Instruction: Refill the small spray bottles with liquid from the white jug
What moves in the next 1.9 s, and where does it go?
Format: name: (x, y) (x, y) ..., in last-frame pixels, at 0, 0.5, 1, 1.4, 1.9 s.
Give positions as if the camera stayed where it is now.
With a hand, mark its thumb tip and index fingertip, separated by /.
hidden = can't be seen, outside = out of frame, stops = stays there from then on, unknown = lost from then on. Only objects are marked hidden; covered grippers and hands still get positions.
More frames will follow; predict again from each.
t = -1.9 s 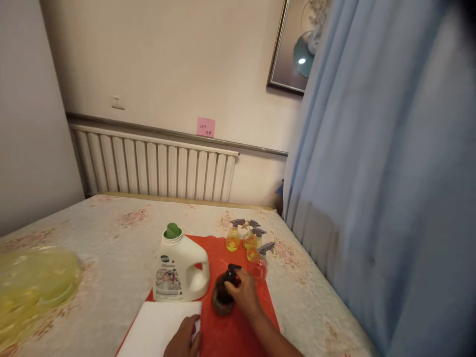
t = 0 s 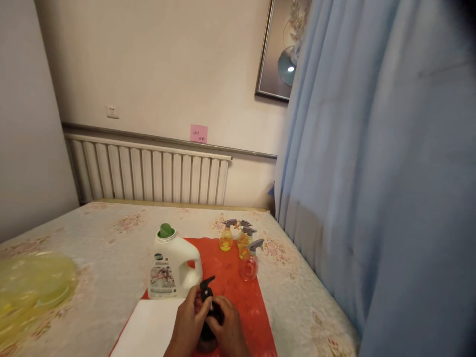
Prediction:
black pump head with tube: (206, 288) (203, 288) (185, 289) (174, 287) hidden
left hand: (210, 296)/(207, 290) (207, 296)/(205, 294) (193, 289)/(189, 292) (178, 285)/(176, 288) unknown
right hand: (213, 317)/(208, 303) (213, 320)/(208, 305) (213, 320)/(209, 304) (212, 326)/(213, 299) (205, 343)/(220, 301)

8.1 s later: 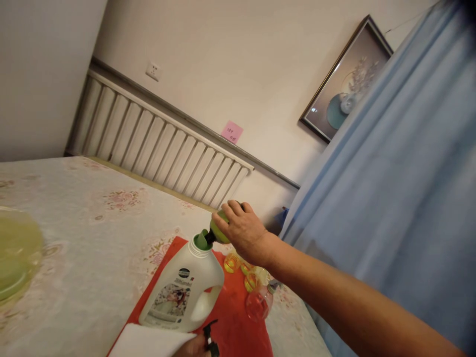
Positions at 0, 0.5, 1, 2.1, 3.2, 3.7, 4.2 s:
dark green round bottle: (222, 227) (220, 227) (235, 247) outside outside outside outside
black pump head with tube: hidden hidden (207, 344) (206, 313) (215, 328) (216, 335) (211, 338)
right hand: (229, 232)/(215, 217) (227, 234)/(214, 217) (235, 267)/(234, 230) outside outside/(261, 343) outside outside

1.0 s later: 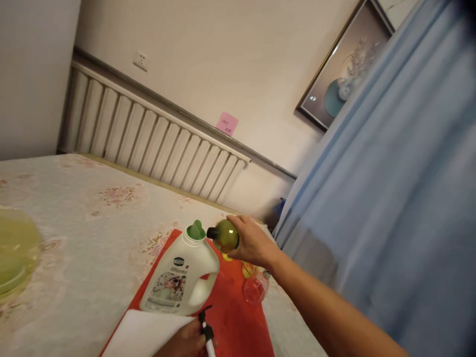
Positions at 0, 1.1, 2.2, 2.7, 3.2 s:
dark green round bottle: (227, 236) outside outside outside outside
black pump head with tube: (206, 325) (204, 298) (213, 311) (214, 318) (209, 320)
left hand: (211, 331)/(215, 330) (256, 333)/(243, 305) (259, 345)/(253, 320) (266, 349)/(258, 318) (264, 349)/(255, 319)
right hand: (227, 254)/(226, 220) outside/(262, 335) outside/(253, 323) outside/(263, 341) outside/(264, 345)

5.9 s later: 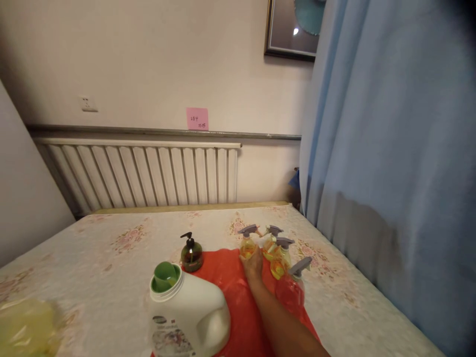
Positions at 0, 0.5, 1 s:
yellow translucent spray bottle: (248, 250) (235, 252) (261, 356)
grey trigger spray head with tube: (248, 231) (231, 227) (254, 291)
right hand: (247, 246)/(252, 242) (230, 260)/(241, 242) outside/(260, 314)

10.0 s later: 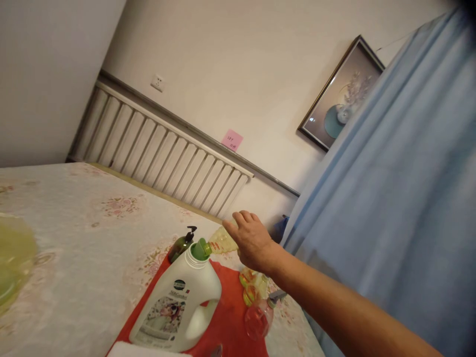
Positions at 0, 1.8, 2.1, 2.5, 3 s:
yellow translucent spray bottle: (225, 241) outside outside outside outside
grey trigger spray head with tube: hidden (251, 323) (265, 314) (275, 338) outside
right hand: (242, 245)/(226, 226) outside unknown

